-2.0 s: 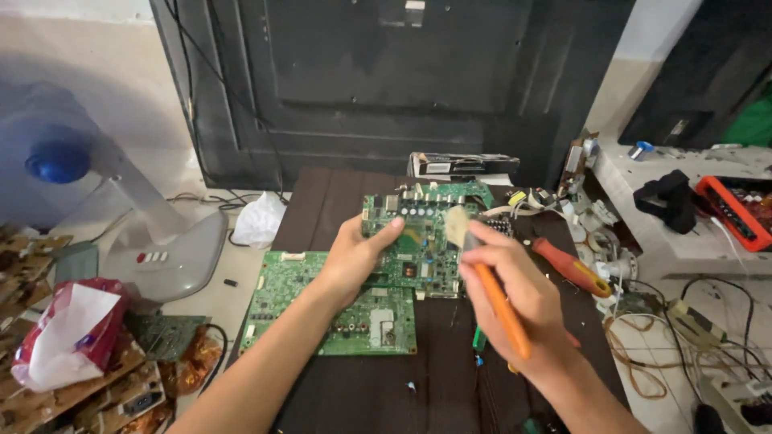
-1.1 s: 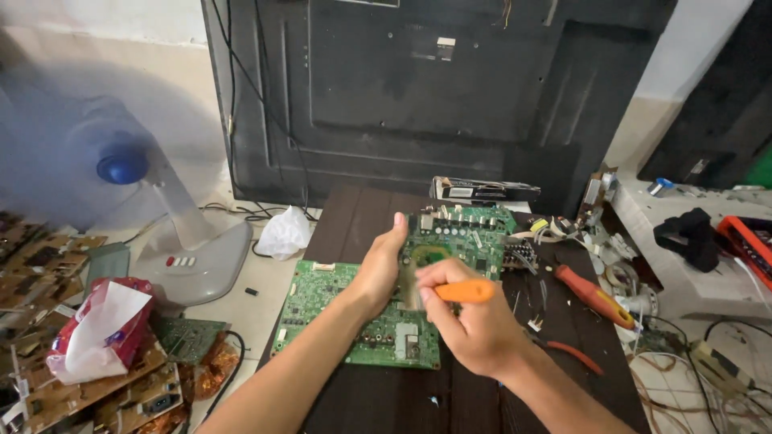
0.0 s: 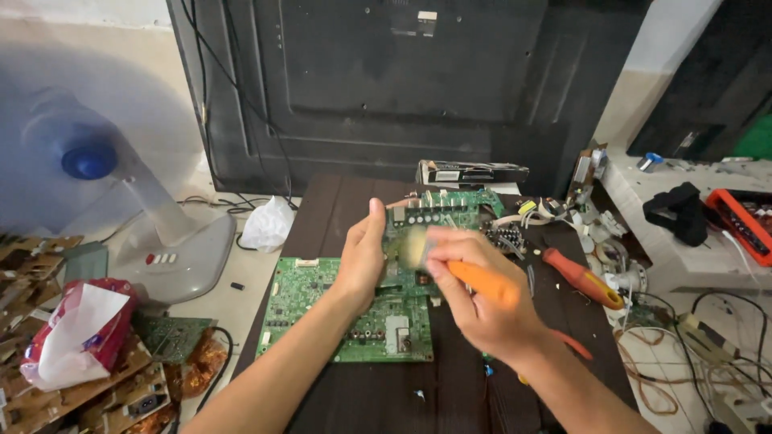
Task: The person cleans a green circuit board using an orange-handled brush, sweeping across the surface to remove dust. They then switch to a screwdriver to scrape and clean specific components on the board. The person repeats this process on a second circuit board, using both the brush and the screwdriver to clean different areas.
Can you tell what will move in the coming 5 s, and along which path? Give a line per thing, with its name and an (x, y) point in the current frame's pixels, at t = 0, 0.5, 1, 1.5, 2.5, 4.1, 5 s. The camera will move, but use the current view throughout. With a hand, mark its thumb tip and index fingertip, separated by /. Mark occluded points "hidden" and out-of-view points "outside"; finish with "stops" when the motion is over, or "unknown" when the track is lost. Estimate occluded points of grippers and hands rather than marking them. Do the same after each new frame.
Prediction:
orange-handled brush: (456, 268) (444, 300) (431, 297) (441, 294) (451, 280) (466, 256) (461, 260)
left hand: (377, 199)/(419, 203) (411, 215)/(416, 207) (412, 214)/(418, 222) (410, 214)/(411, 231) (418, 227)/(411, 211) (420, 236)/(410, 208) (414, 241)/(405, 217)
right hand: (434, 264)/(432, 256) (425, 297)/(423, 301) (417, 309)/(418, 319) (420, 301)/(427, 314) (423, 279)/(419, 280) (446, 265)/(447, 258) (452, 253)/(446, 255)

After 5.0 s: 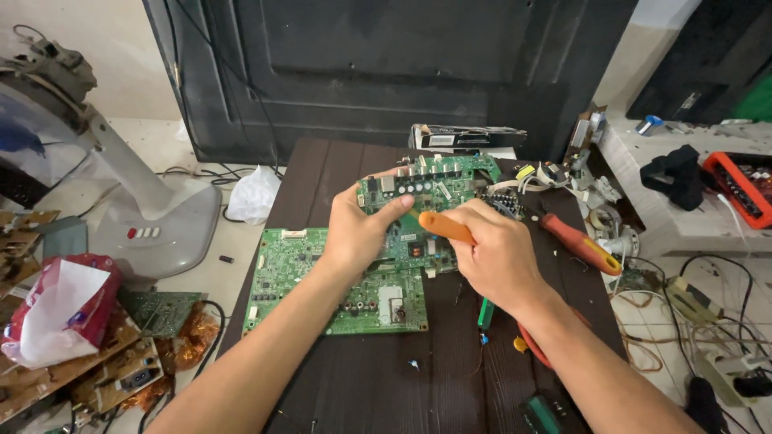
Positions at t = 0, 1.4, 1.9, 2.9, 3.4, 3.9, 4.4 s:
orange-handled brush: (455, 229) (461, 226) (457, 228) (511, 239) (490, 243) (467, 268) (437, 259)
left hand: (406, 211)/(396, 185) (398, 207)/(389, 186) (398, 215)/(389, 194) (394, 210)/(383, 190) (393, 207)/(381, 194) (394, 208)/(381, 197) (399, 206)/(386, 200)
right hand: (446, 222)/(439, 225) (441, 226)/(444, 229) (437, 224)/(435, 221) (485, 213)/(459, 215) (447, 223)/(453, 247) (423, 249)/(447, 269) (418, 269)/(418, 263)

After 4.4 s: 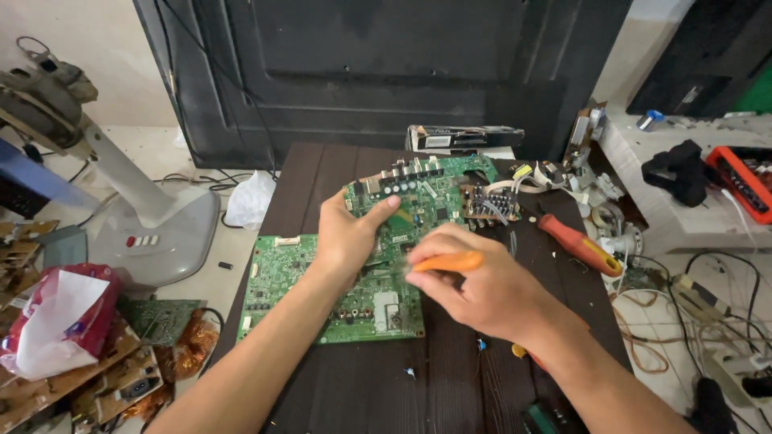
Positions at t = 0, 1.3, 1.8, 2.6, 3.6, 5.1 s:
green circuit board with a row of jacks: (409, 218) (411, 220) (411, 219) (411, 220) (412, 217) (426, 220)
orange-handled brush: (431, 264) (488, 244) (492, 240) (498, 218) (474, 223) (450, 279)
left hand: (393, 210)/(380, 203) (393, 212)/(380, 206) (393, 213)/(380, 208) (392, 213)/(381, 205) (389, 214)/(378, 205) (416, 208)/(410, 181)
right hand: (411, 274)/(411, 268) (466, 247)/(452, 259) (467, 241)/(457, 253) (476, 217)/(459, 217) (456, 227)/(446, 226) (449, 262)/(419, 249)

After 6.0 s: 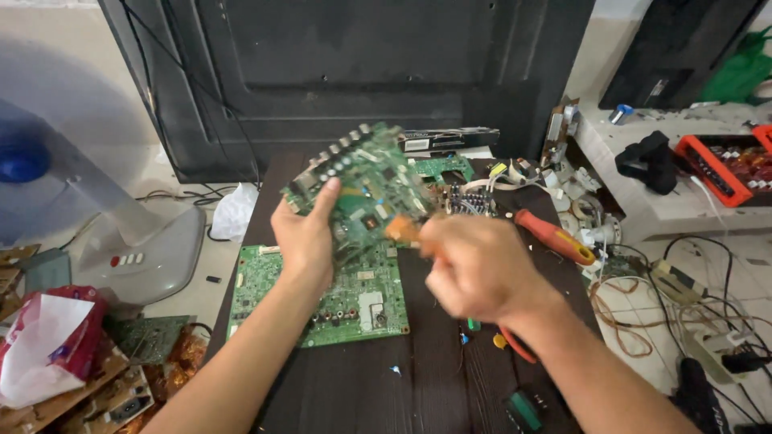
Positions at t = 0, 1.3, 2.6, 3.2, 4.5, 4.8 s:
green circuit board with a row of jacks: (362, 195) (386, 216) stops
orange-handled brush: (428, 244) (402, 273) stops
green-handled screwdriver: (474, 323) (476, 229) (418, 187) (416, 181) (393, 197) (387, 201)
left hand: (341, 186)/(327, 181) (362, 192)/(332, 194) (378, 199)/(339, 206) (381, 197)/(380, 195) (381, 198)/(376, 193) (381, 199)/(375, 199)
right hand: (438, 258)/(412, 246) (550, 248)/(532, 224) (441, 193)/(433, 191) (452, 180)/(443, 183) (431, 209)/(422, 201) (433, 210)/(422, 210)

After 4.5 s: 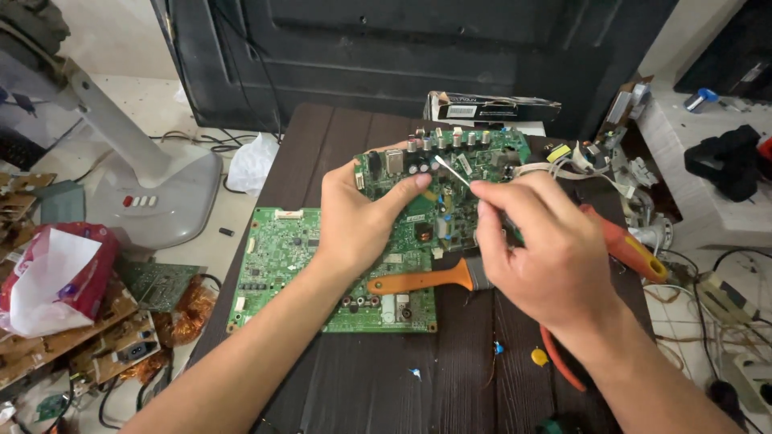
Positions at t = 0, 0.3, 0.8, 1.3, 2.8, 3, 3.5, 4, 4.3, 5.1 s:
green-handled screwdriver: (475, 190) (477, 192) (476, 196) (490, 198) (456, 212) (454, 209) (448, 209) stops
left hand: (427, 175)/(420, 167) (426, 176)/(418, 175) (429, 179)/(422, 169) (425, 173)/(417, 173) (400, 169)/(379, 145) (398, 169)/(378, 145) (402, 171)/(381, 148) (402, 172)/(383, 149) (402, 172)/(370, 152) (399, 169)/(383, 156)
right hand: (489, 197)/(480, 186) (492, 198)/(479, 197) (494, 211)/(476, 200) (504, 212)/(484, 198) (461, 219)/(441, 190) (456, 221)/(446, 182) (448, 226)/(441, 186) (449, 226)/(445, 185) (458, 220)/(443, 180) (457, 222)/(443, 184)

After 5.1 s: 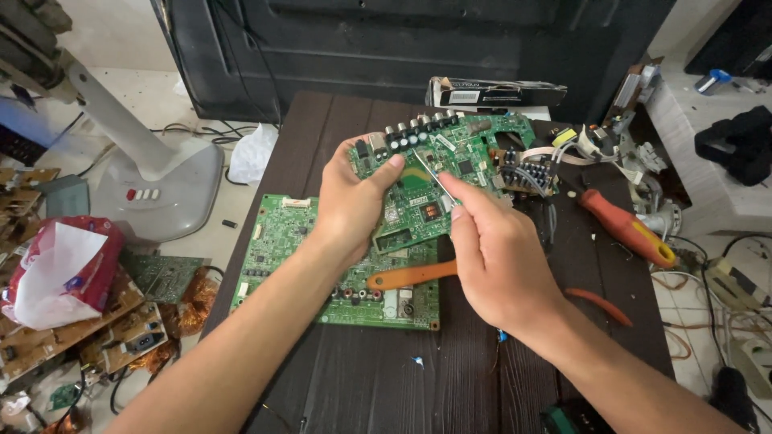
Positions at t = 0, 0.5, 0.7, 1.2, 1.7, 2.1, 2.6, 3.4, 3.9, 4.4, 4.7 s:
green circuit board with a row of jacks: (425, 182) (428, 184) (428, 184) (429, 184) (435, 183) (438, 183) (438, 182) stops
green-handled screwdriver: (449, 195) (435, 179) (431, 171) (429, 187) (422, 174) (434, 189) (425, 173) (423, 199) (408, 181) stops
left hand: (399, 156)/(383, 143) (404, 159)/(376, 142) (405, 159)/(376, 140) (402, 159)/(387, 143) (396, 162)/(391, 150) (400, 158)/(396, 146) (405, 165)/(395, 149) (375, 142)/(398, 138) (364, 146)/(387, 143) stops
right hand: (459, 209)/(444, 170) (445, 212)/(440, 167) (446, 216)/(437, 169) (440, 217)/(433, 174) (443, 225)/(428, 178) (445, 208)/(433, 173) (445, 216)/(431, 176) (433, 219)/(421, 188) (434, 227)/(416, 191) (430, 221)/(414, 189) (433, 232)/(411, 192)

